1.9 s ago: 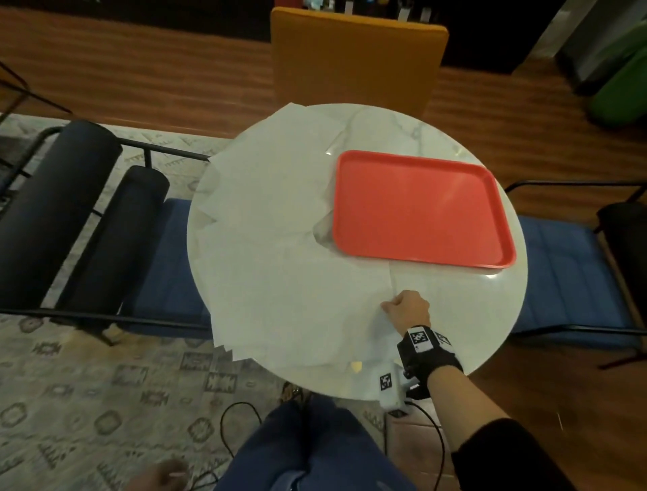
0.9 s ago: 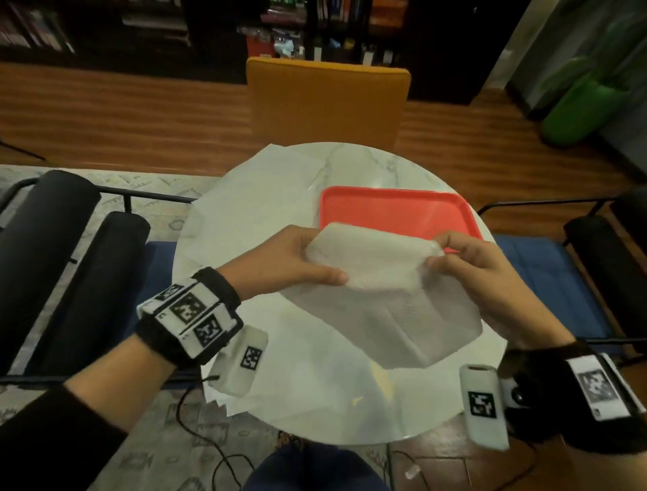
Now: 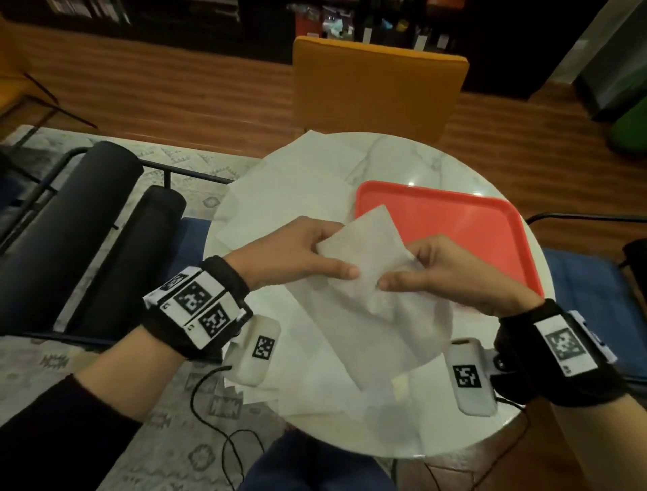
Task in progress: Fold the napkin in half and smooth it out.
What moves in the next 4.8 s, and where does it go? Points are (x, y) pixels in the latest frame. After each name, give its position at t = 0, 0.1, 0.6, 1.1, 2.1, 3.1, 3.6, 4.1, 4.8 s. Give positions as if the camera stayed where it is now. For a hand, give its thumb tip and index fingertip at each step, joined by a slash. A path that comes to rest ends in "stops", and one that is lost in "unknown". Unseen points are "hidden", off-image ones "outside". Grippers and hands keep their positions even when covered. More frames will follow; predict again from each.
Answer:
white paper napkin: (372, 302) (370, 281) (331, 335) (326, 353) (332, 358) (464, 346) (476, 338) stops
white paper napkin: hidden hidden hidden hidden hidden hidden (321, 353) (321, 353) (343, 344)
left hand: (360, 272)/(362, 254) (352, 250)/(348, 247) (299, 318)/(293, 322) (257, 345)/(278, 341) (317, 369)/(299, 333) (348, 333)/(353, 327) outside (184, 476)/(184, 477) (202, 349)/(207, 341)
right hand: (380, 284)/(379, 283) (393, 291)/(393, 288) (373, 316)/(381, 317) (382, 358)/(369, 348) (360, 344)/(368, 321) (511, 348)/(504, 349) (510, 336)/(524, 323) (362, 332)/(376, 332) (375, 323)/(384, 324)

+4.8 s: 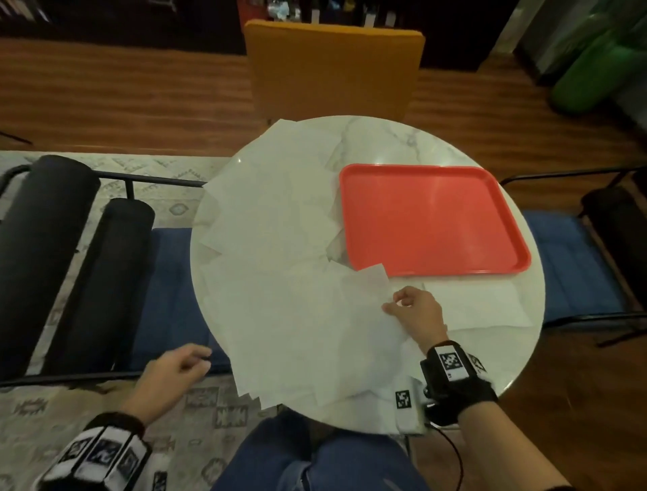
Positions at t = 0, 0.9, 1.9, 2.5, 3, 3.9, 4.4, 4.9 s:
white paper napkin: (349, 332) (327, 339) (330, 344) (332, 345) (337, 340) (477, 310) (485, 301) (485, 301)
left hand: (210, 364)/(215, 354) (289, 288)/(288, 285) (309, 342)/(305, 315) (317, 366)/(295, 312) (322, 361)/(299, 307) (300, 372)/(308, 363) unknown
right hand: (384, 305)/(393, 305) (373, 291)/(378, 292) (356, 330)/(343, 309) (359, 335)/(363, 305) (362, 312)/(358, 311) (521, 298)/(518, 297) unknown

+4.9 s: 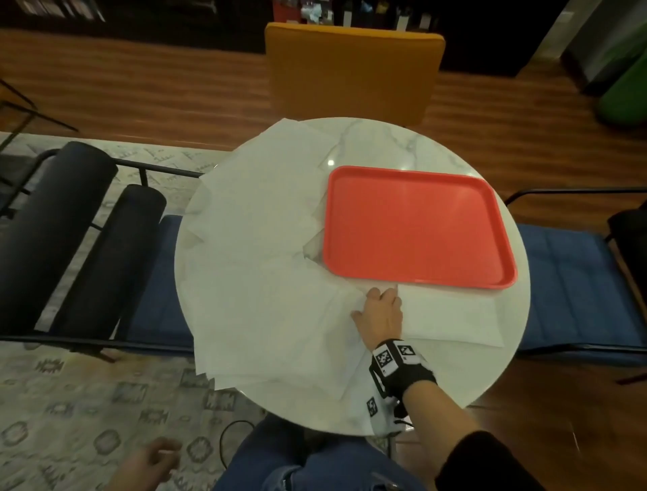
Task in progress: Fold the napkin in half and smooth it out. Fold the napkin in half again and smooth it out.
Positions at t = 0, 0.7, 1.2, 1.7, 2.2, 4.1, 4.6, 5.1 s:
white paper napkin: (313, 334) (327, 276) (290, 313) (282, 320) (271, 321) (451, 312) (443, 314) (443, 314)

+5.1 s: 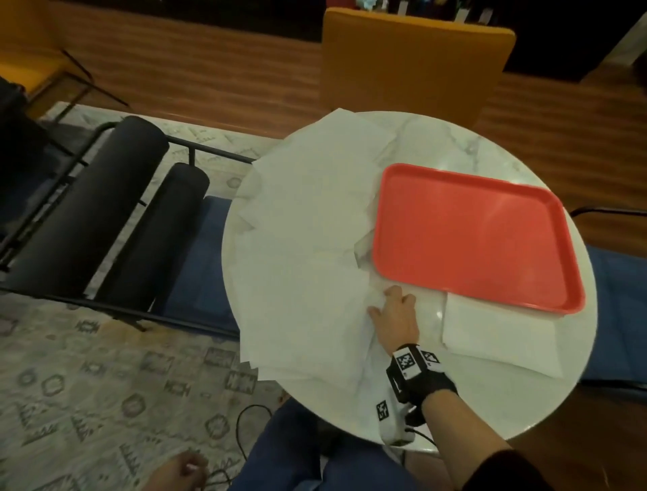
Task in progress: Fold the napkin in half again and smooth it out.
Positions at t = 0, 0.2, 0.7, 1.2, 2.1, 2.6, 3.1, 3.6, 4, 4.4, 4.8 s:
white paper napkin: (311, 319) (319, 323) (316, 315) (318, 324) (323, 288) (327, 243) (314, 317) (317, 318) (317, 336) (305, 339) (307, 344)

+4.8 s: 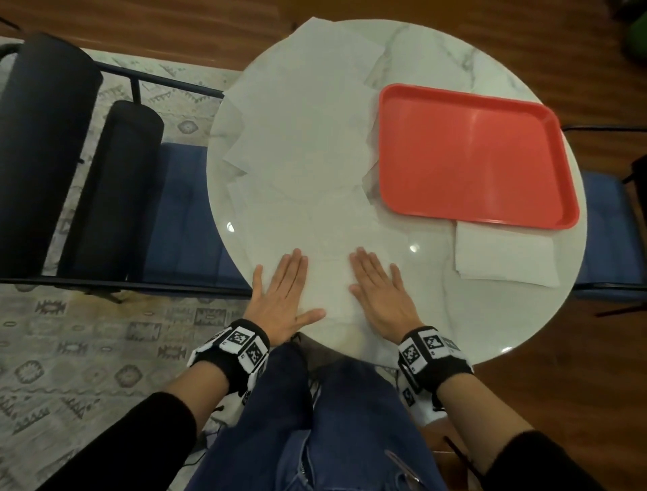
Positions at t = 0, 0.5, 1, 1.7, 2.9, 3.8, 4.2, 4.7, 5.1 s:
white paper napkin: (330, 291) (357, 291) outside outside (582, 241) (525, 222) stops
white paper napkin: hidden hidden hidden hidden (319, 276) (319, 276) (320, 256) (391, 228) (352, 255)
left hand: (324, 310)/(301, 257) (319, 300)/(303, 255) (419, 250)/(421, 253) (482, 237)/(475, 222) (198, 486)/(199, 487) (188, 330)/(191, 326) (234, 213)/(239, 203) (363, 205)/(353, 190) (313, 215)/(316, 207)
right hand: (354, 284)/(354, 254) (381, 263)/(375, 258) (473, 260)/(466, 253) (561, 253)/(555, 256) (485, 278)/(484, 256) (352, 215)/(361, 210) (364, 198)/(366, 196) (440, 181)/(439, 184) (396, 208)/(399, 207)

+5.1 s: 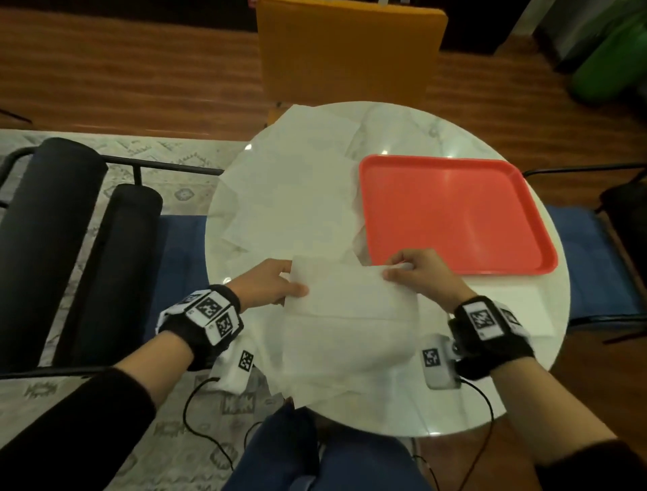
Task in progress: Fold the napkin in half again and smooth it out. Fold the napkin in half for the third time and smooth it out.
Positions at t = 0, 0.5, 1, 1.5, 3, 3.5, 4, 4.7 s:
white paper napkin: (350, 316) (337, 311) (335, 333) (324, 331) (498, 301) (510, 314) stops
white paper napkin: hidden hidden hidden hidden hidden (332, 334) (332, 334) (349, 324)
left hand: (308, 290)/(310, 279) (296, 302)/(289, 303) (298, 326)/(309, 306) (323, 348)/(301, 312) (381, 310)/(386, 303) unknown
right hand: (386, 275)/(388, 274) (386, 301)/(387, 301) (370, 329)/(365, 310) (341, 332)/(344, 301) (539, 302)/(530, 298) (534, 305)/(552, 288) (373, 303)/(381, 278) (398, 294)/(399, 275)

